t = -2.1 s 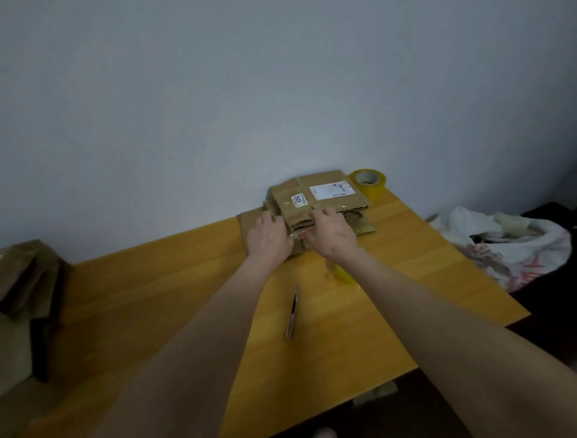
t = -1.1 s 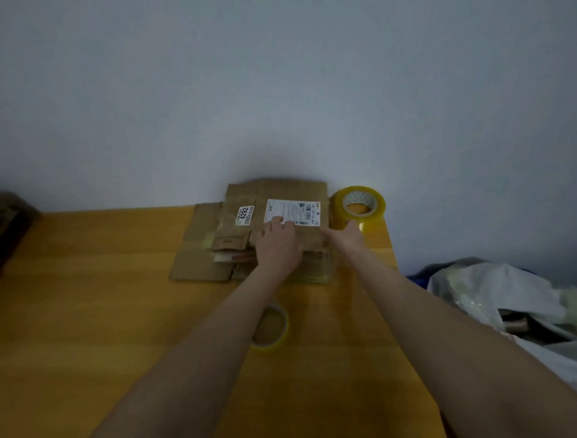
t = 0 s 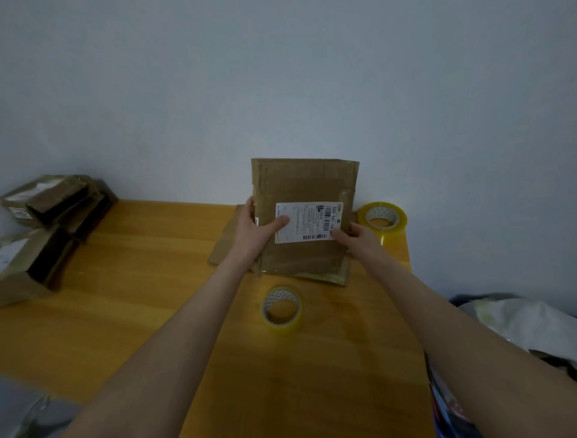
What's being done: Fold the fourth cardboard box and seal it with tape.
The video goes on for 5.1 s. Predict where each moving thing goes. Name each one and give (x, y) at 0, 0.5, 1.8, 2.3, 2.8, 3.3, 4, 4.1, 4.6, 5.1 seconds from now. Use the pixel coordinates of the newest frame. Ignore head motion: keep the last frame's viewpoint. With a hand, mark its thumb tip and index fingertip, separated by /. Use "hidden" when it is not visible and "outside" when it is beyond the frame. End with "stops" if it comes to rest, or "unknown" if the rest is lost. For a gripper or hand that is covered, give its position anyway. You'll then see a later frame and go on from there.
small cardboard box with white shipping label: (302, 217) (233, 217) (270, 262) (270, 282) (272, 282) (277, 285) (279, 286) (279, 286) (283, 280) (278, 284)
thinner yellow tape roll: (282, 309) (282, 309) (282, 309) (282, 309) (282, 309) (282, 309) (282, 309) (282, 309) (373, 278) (323, 218)
left hand: (289, 215)/(261, 201) (225, 223)/(213, 215) (249, 270)/(249, 255) (249, 286)/(247, 254) (263, 275)/(251, 216) (263, 288)/(257, 246) (282, 294)/(286, 252) (281, 294)/(286, 253) (270, 294)/(280, 258) (275, 290)/(282, 252)
right hand: (331, 229)/(333, 226) (290, 294)/(312, 288) (297, 283)/(334, 245) (287, 301)/(308, 258) (295, 282)/(335, 239) (290, 296)/(316, 251) (290, 298)/(306, 263) (294, 283)/(306, 271) (369, 288)/(361, 273) (328, 217)/(317, 215)

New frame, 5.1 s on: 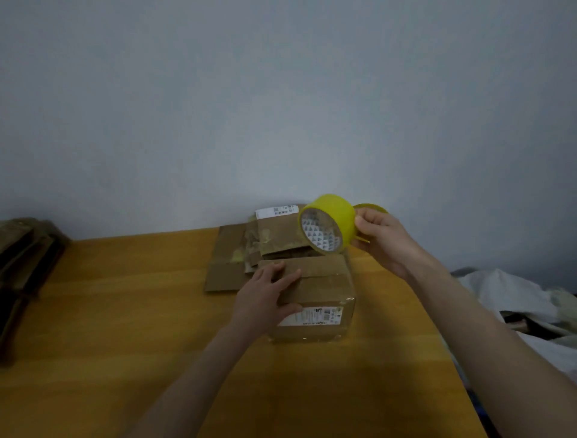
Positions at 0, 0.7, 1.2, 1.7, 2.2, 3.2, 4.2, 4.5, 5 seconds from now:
small cardboard box with white shipping label: (308, 294) (308, 298) (307, 299) (305, 300) (305, 302) (312, 297) (313, 299) (318, 302) (320, 301)
thinner yellow tape roll: (327, 224) (307, 261) (303, 263) (308, 263) (299, 262) (306, 263) (306, 266) (305, 261) (308, 262)
left hand: (303, 302)/(301, 263) (299, 304)/(290, 268) (295, 306)/(291, 270) (285, 275)/(281, 262) (259, 259)/(260, 271) (254, 258)/(259, 265) (264, 262)/(248, 242) (300, 298)/(291, 255) (297, 300)/(291, 252)
right hand: (350, 220)/(342, 219) (313, 284)/(315, 273) (294, 251)/(305, 244) (293, 243)/(310, 257) (290, 267)/(296, 235) (292, 262)/(308, 239) (291, 263)/(308, 240) (305, 273)/(310, 234) (317, 272)/(315, 233)

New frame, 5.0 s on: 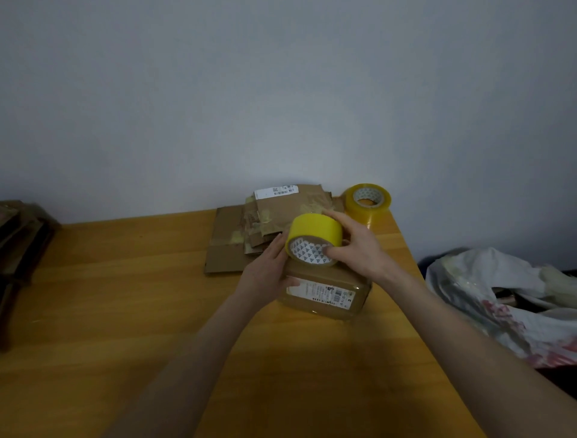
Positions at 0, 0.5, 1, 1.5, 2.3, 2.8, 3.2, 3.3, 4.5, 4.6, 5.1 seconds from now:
small cardboard box with white shipping label: (325, 278) (324, 270) (299, 276) (298, 273) stops
thinner yellow tape roll: (314, 239) (367, 240) (328, 246) (333, 232) (371, 221) (366, 256) (370, 267) (371, 271) (363, 286) stops
slim metal utility knife: hidden hidden hidden hidden hidden hidden (229, 344) (229, 344) (229, 344) (229, 344) (232, 318)
left hand: (302, 278)/(295, 231) (304, 271)/(292, 228) (285, 280)/(274, 239) (287, 274)/(281, 238) (284, 275)/(292, 245) (283, 262)/(285, 256) (353, 274)/(325, 242) (352, 281)/(334, 244) (305, 285)/(278, 256) (272, 301)/(253, 272) (222, 332)/(220, 332)
right hand: (323, 249)/(321, 210) (373, 247)/(367, 212) (334, 260)/(329, 233) (341, 232)/(328, 207) (347, 213)/(359, 209) (338, 242)/(354, 231) (340, 251)/(358, 247) (343, 251)/(361, 250) (347, 264)/(350, 259) (346, 264)/(349, 258) (351, 266)/(352, 259)

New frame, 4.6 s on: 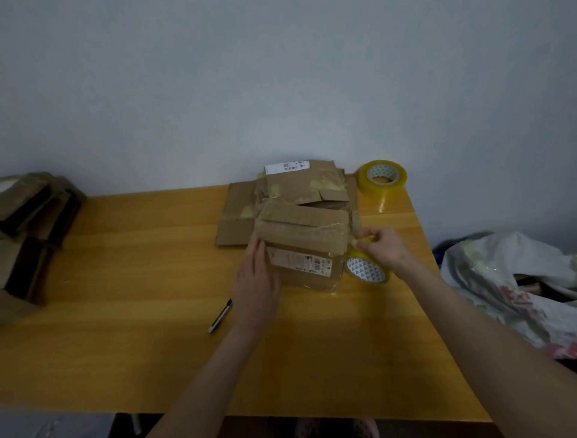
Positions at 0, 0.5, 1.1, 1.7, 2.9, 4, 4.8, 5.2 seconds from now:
small cardboard box with white shipping label: (301, 244) (301, 244) (297, 242) (299, 241) (305, 240) (311, 244) (314, 240) (303, 237)
thinner yellow tape roll: (368, 262) (368, 263) (369, 258) (388, 258) (383, 271) (400, 275) (404, 262) (389, 243)
slim metal utility knife: (222, 314) (237, 287) (362, 225) (353, 228) hidden hidden (332, 310) (332, 310)
left hand: (276, 273)/(258, 244) (229, 300)/(227, 301) (349, 231)/(334, 228) (347, 239)/(336, 225) (338, 257)/(345, 252) (339, 260)/(340, 253) (370, 236)/(353, 230) (347, 241)/(343, 208)
right hand: (351, 240)/(355, 234) (357, 242)/(359, 235) (361, 248)/(363, 236) (370, 242)/(370, 233) (371, 238)/(367, 243) (393, 239)/(394, 246) (404, 228)/(405, 235) (388, 217)/(388, 220)

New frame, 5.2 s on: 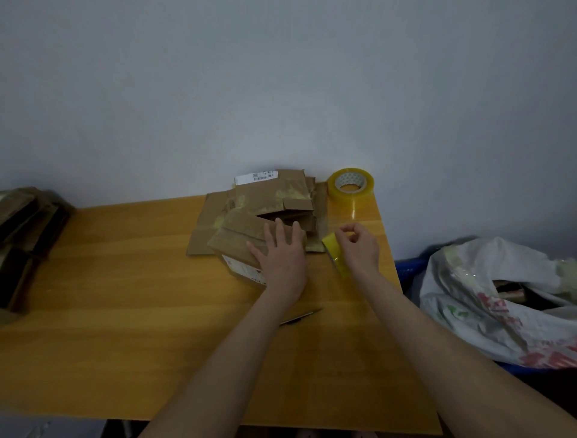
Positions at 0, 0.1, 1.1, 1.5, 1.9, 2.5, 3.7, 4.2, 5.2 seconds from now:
small cardboard box with white shipping label: (255, 247) (255, 249) (237, 251) (231, 255) (232, 259) (232, 259) (232, 259) (232, 259) (226, 254)
thinner yellow tape roll: (338, 253) (331, 247) (280, 254) (274, 244) (283, 241) (265, 252) (289, 278) (270, 273) (278, 287)
left hand: (297, 251)/(294, 219) (295, 255)/(295, 220) (232, 282)/(227, 239) (238, 294)/(230, 242) (240, 226)/(225, 198) (223, 222)/(223, 233) (187, 282)/(189, 288) (197, 276)/(199, 267) (220, 292)/(244, 264)
right hand: (337, 227)/(338, 230) (330, 224)/(330, 227) (285, 227)/(284, 230) (279, 215)/(279, 220) (277, 213)/(278, 217) (263, 250)/(266, 251) (277, 271)/(275, 260) (257, 268)/(259, 256) (270, 287)/(276, 287)

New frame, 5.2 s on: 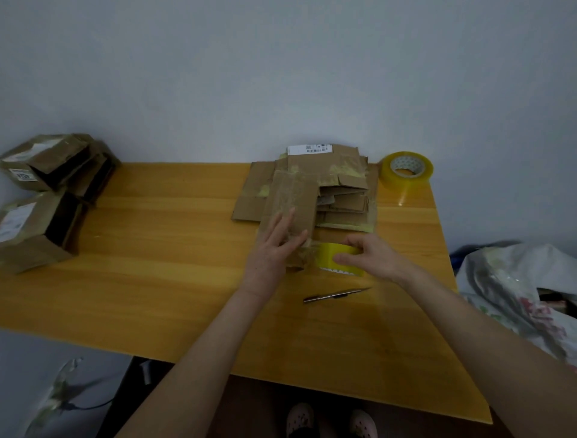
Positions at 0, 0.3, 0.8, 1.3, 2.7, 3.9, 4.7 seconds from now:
thinner yellow tape roll: (339, 258) (344, 250) (351, 251) (350, 249) (355, 267) (356, 260) (367, 257)
slim metal utility knife: (335, 295) (335, 295) (335, 295) (346, 293) (305, 272) (299, 284) (310, 302)
left hand: (277, 256)/(307, 231) (277, 255)/(301, 234) (277, 248)/(296, 231) (338, 296)/(338, 286) (303, 281)/(307, 265) (290, 288)/(298, 279) (360, 229)/(354, 221)
right hand: (331, 257)/(337, 258) (330, 248)/(343, 244) (339, 241)/(336, 234) (339, 230)/(337, 232) (341, 234)/(342, 239) (343, 226)/(343, 235) (361, 228)/(362, 232)

